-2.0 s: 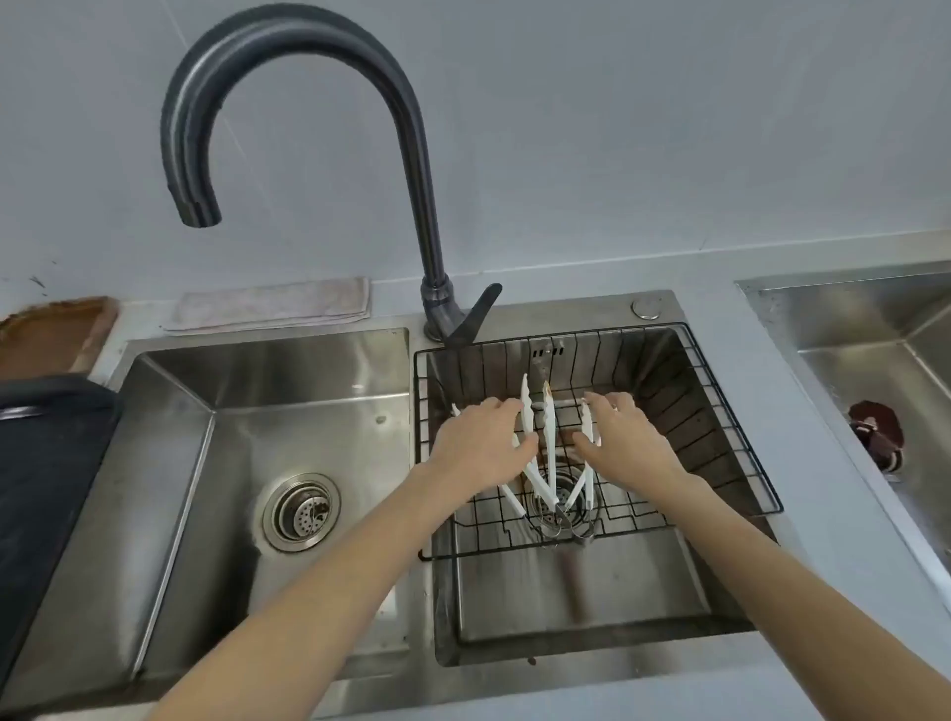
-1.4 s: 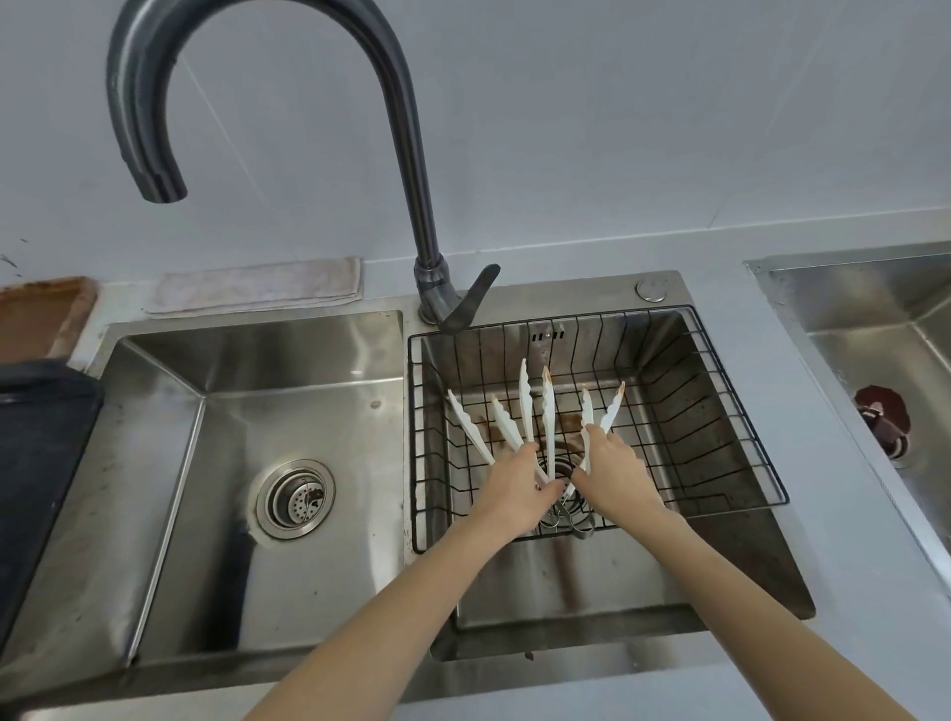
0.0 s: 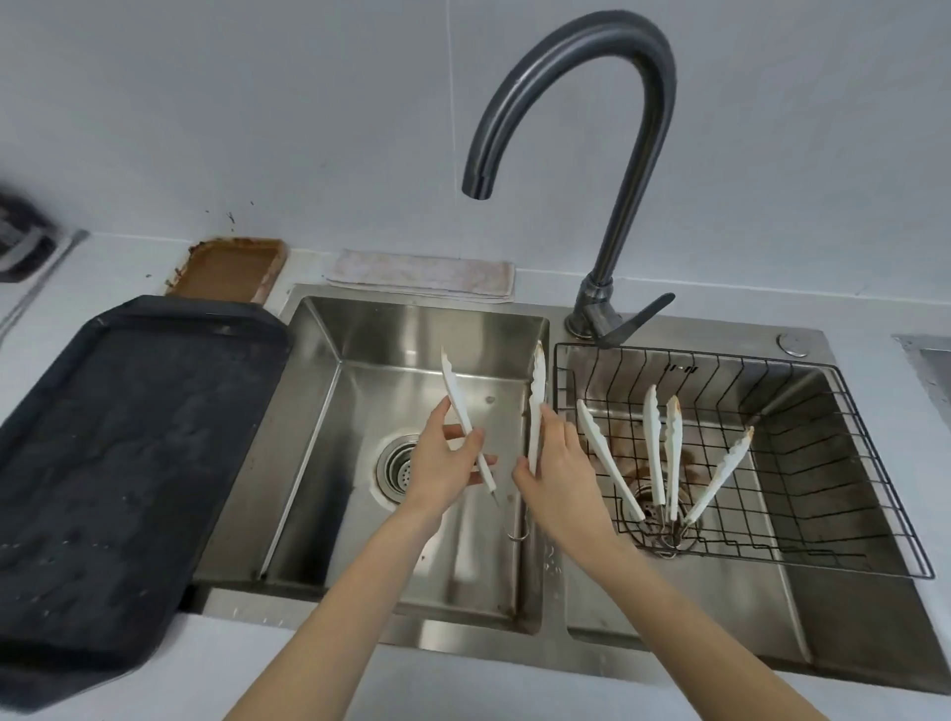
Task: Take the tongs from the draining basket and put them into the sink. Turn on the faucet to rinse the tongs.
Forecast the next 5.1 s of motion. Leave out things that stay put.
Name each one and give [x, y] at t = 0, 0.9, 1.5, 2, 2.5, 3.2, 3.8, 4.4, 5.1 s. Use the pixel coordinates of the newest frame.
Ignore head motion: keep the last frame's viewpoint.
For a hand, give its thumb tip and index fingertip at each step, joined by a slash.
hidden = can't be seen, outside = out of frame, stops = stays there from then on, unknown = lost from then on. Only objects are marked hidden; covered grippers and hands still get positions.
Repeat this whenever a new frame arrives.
white tongs: [501, 428] [454, 370] [460, 363] [461, 370] [460, 413] [460, 430] [449, 444] [444, 432] [466, 418]
left hand: [480, 427]/[456, 389] [430, 358]/[415, 337] [437, 355]/[422, 331] [438, 365]/[428, 346] [447, 442]/[459, 427] [438, 388]/[448, 406] [415, 427]/[432, 438] [434, 413]/[443, 414] [444, 400]/[460, 407]
right hand: [517, 452]/[538, 395] [631, 306]/[664, 306] [652, 307]/[653, 309] [581, 351]/[586, 362] [469, 393]/[480, 380] [490, 430]/[476, 438] [477, 432]/[468, 437] [439, 440]/[450, 419] [448, 459]/[452, 408]

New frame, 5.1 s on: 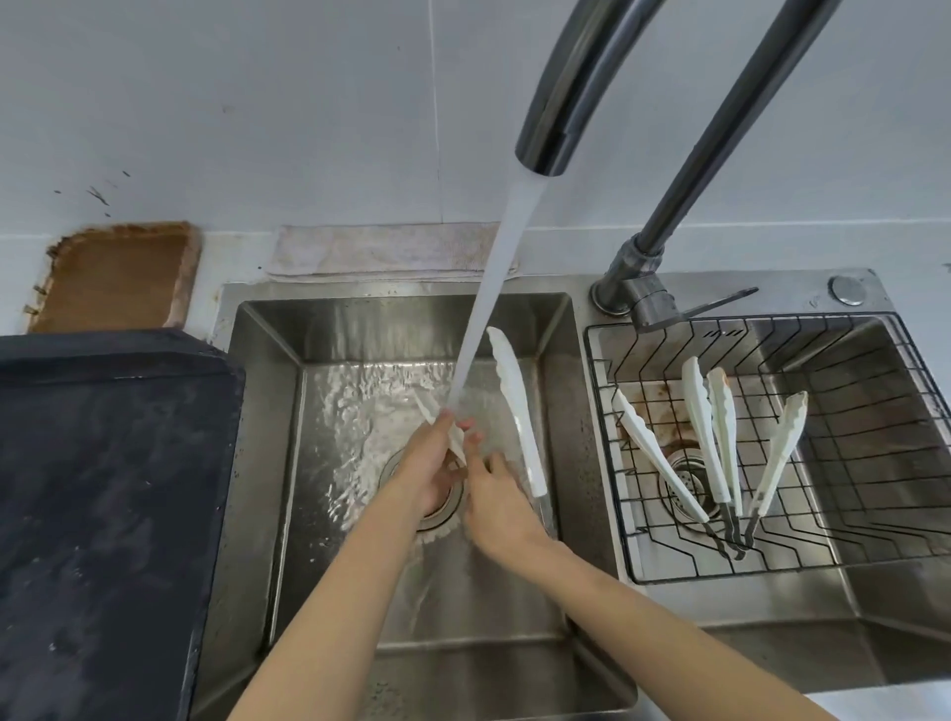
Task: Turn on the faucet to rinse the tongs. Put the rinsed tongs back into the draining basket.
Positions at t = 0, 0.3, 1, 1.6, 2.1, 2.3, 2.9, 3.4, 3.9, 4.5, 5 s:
white tongs: [492, 442] [486, 431] [488, 433] [423, 410] [437, 388] [429, 405] [451, 441] [459, 473] [461, 472] [464, 486] [464, 486]
left hand: [454, 414]/[476, 420] [453, 436]/[458, 425] [444, 416]/[452, 415] [388, 378]/[394, 372] [420, 377]/[434, 366] [433, 378]/[427, 391] [432, 449]/[448, 461] [441, 496]/[431, 477] [436, 495]/[441, 486] [494, 441]/[486, 409] [679, 425]/[668, 394]
right hand: [477, 493]/[468, 425] [485, 486]/[482, 434] [475, 463]/[462, 418] [459, 421]/[453, 400] [450, 382]/[447, 376] [460, 421]/[449, 405] [468, 442]/[476, 419] [473, 482]/[477, 458] [483, 479]/[480, 469] [565, 455]/[562, 410] [741, 451]/[732, 415]

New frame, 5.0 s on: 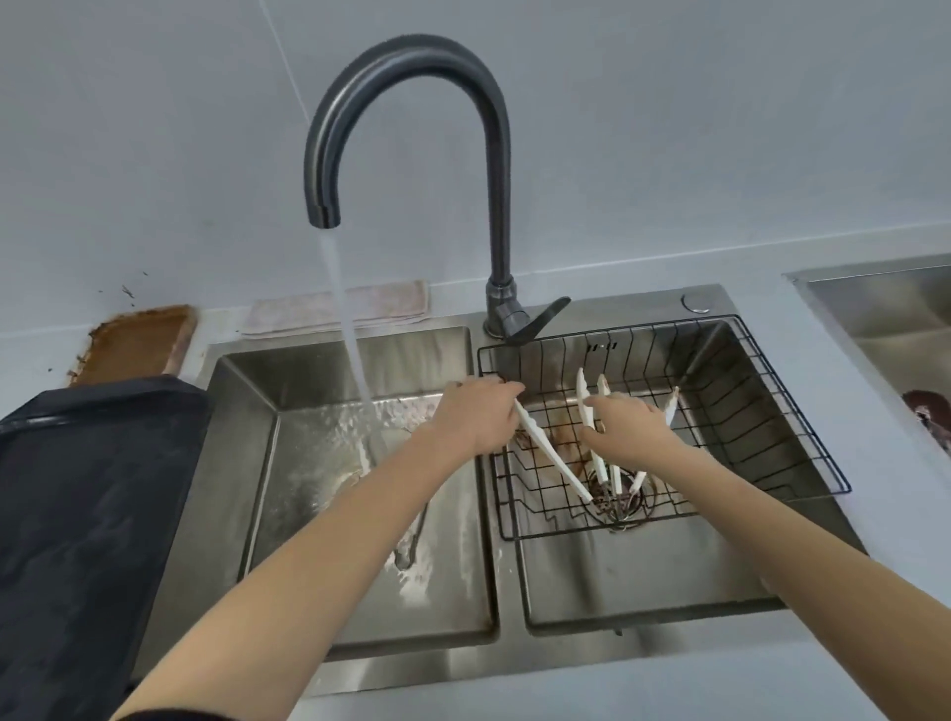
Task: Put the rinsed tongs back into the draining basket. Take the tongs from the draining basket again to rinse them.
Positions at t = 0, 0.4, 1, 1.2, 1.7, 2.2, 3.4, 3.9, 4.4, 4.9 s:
white tongs: [624, 442] [624, 442] [624, 442] [626, 435] [614, 410] [555, 435] [398, 457] [416, 451] [394, 470] [387, 463]
left hand: [515, 401]/[520, 385] [572, 439]/[566, 431] [605, 447]/[587, 433] [614, 444]/[595, 429] [597, 428]/[568, 387] [535, 452]/[527, 418] [360, 403]/[366, 412] [381, 426]/[397, 427] [348, 453]/[344, 459] [372, 433]/[384, 428]
right hand: [582, 423]/[586, 401] [622, 438]/[627, 436] [638, 455]/[633, 444] [640, 449]/[634, 438] [625, 426]/[620, 412] [566, 455]/[579, 411] [407, 453]/[423, 433] [399, 446]/[433, 406] [390, 473]/[395, 431] [371, 459]/[379, 440]

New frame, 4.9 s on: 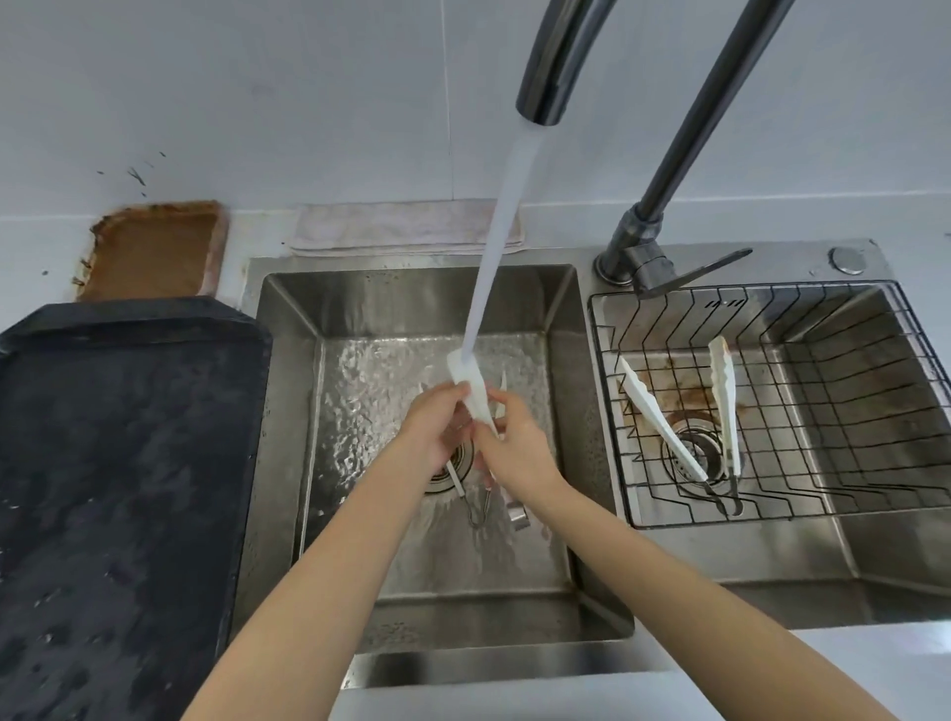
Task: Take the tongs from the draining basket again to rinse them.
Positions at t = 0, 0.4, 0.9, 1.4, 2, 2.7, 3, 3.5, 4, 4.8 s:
white tongs: [481, 424] [520, 414] [508, 405] [498, 396] [477, 407] [446, 402] [473, 416] [473, 454] [473, 485] [468, 458]
left hand: [466, 389]/[479, 384] [465, 391]/[482, 379] [464, 402]/[476, 396] [446, 379]/[453, 377] [424, 377]/[417, 356] [403, 311]/[439, 346] [470, 333]/[492, 332] [419, 385]/[438, 403] [441, 459]/[424, 443] [440, 440]/[441, 426]
right hand: [475, 425]/[477, 399] [499, 439]/[492, 415] [496, 475]/[502, 410] [477, 431]/[473, 402] [497, 365]/[523, 332] [453, 339]/[446, 356] [493, 387]/[481, 390] [497, 431]/[500, 424] [498, 462]/[501, 462] [499, 437]/[510, 428]

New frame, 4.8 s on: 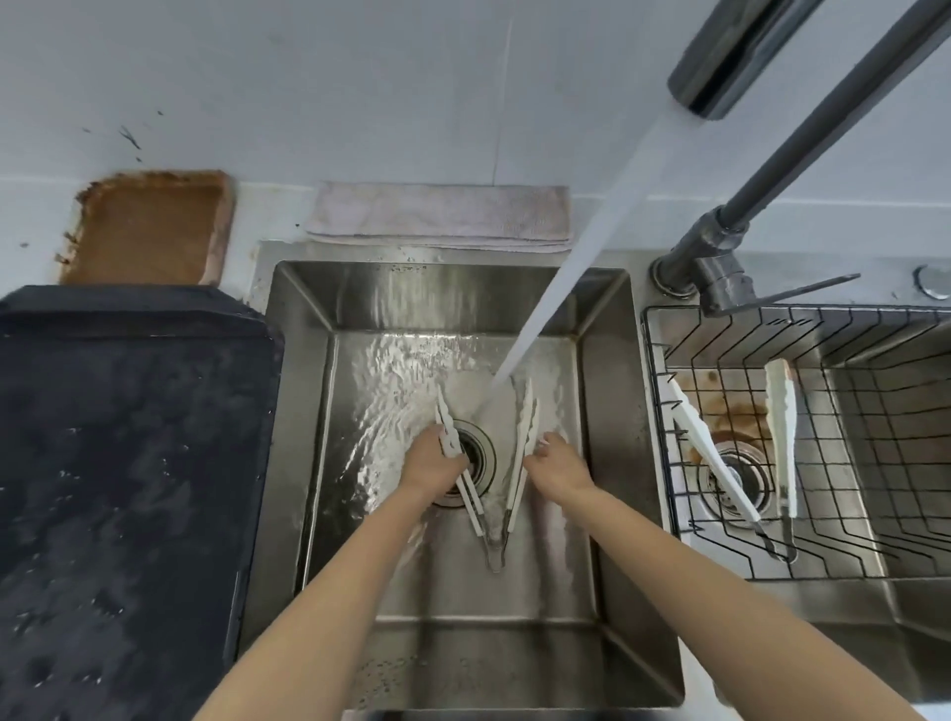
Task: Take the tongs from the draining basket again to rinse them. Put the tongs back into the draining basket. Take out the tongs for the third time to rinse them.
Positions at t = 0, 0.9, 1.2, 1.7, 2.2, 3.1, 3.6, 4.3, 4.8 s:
white tongs: [492, 474] [495, 495] stops
white tongs: [749, 450] [749, 450] [749, 450] [746, 449] [748, 444] [688, 432] [544, 439] [533, 408] [520, 438]
left hand: [463, 455]/[464, 437] [634, 453]/[619, 381] [711, 478]/[712, 415] [746, 481]/[752, 430] [755, 477]/[732, 442] [674, 451]/[611, 384] [511, 470]/[509, 454] [505, 402]/[515, 410] [497, 350]/[523, 363]
right hand: [527, 455]/[537, 442] [707, 445]/[691, 402] [790, 451]/[765, 435] [783, 456]/[797, 433] [800, 453]/[799, 428] [742, 446]/[757, 392] [570, 442]/[592, 403] [554, 399]/[560, 356] [546, 447]/[532, 470]

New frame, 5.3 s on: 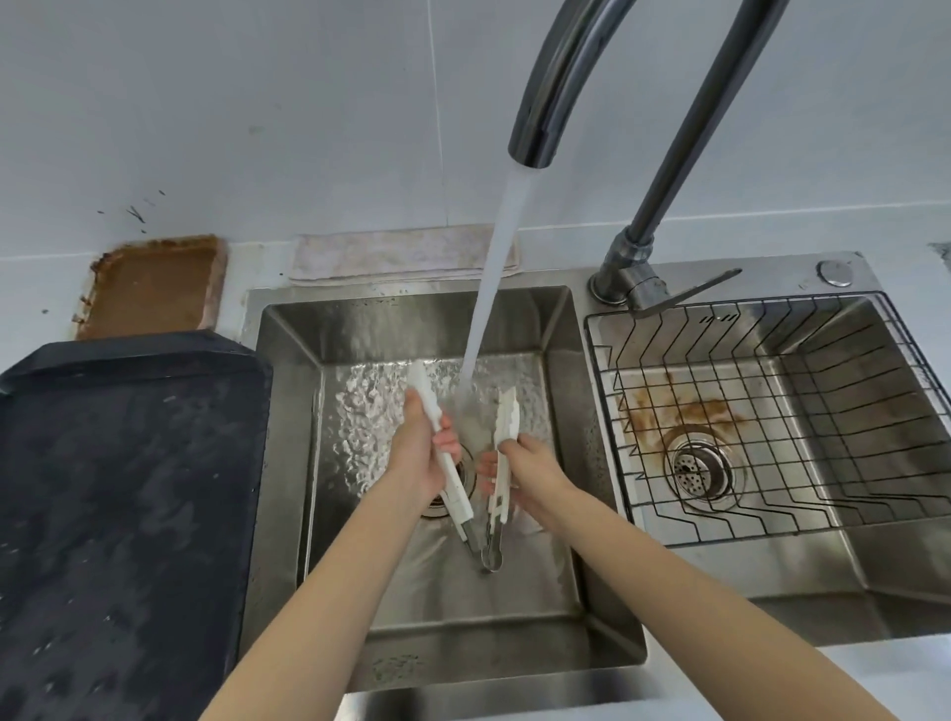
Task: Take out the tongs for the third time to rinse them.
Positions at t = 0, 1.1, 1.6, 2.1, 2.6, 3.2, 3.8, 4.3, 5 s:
white tongs: [474, 461] [455, 450] [449, 443] [468, 464] [494, 428] [442, 419] [470, 496] [474, 511] [476, 503]
left hand: [411, 384]/[442, 409] [418, 426]/[417, 420] [456, 399]/[461, 406] [431, 401]/[451, 415] [449, 401]/[478, 413] [389, 401]/[414, 404] [438, 483]/[431, 476] [441, 499]/[437, 493] [465, 486]/[426, 479]
right hand: [500, 447]/[489, 436] [451, 368]/[450, 374] [466, 375]/[449, 387] [512, 441]/[547, 421] [507, 364]/[532, 337] [447, 370]/[459, 338] [506, 460]/[504, 452] [500, 475]/[516, 470] [481, 489]/[513, 465]

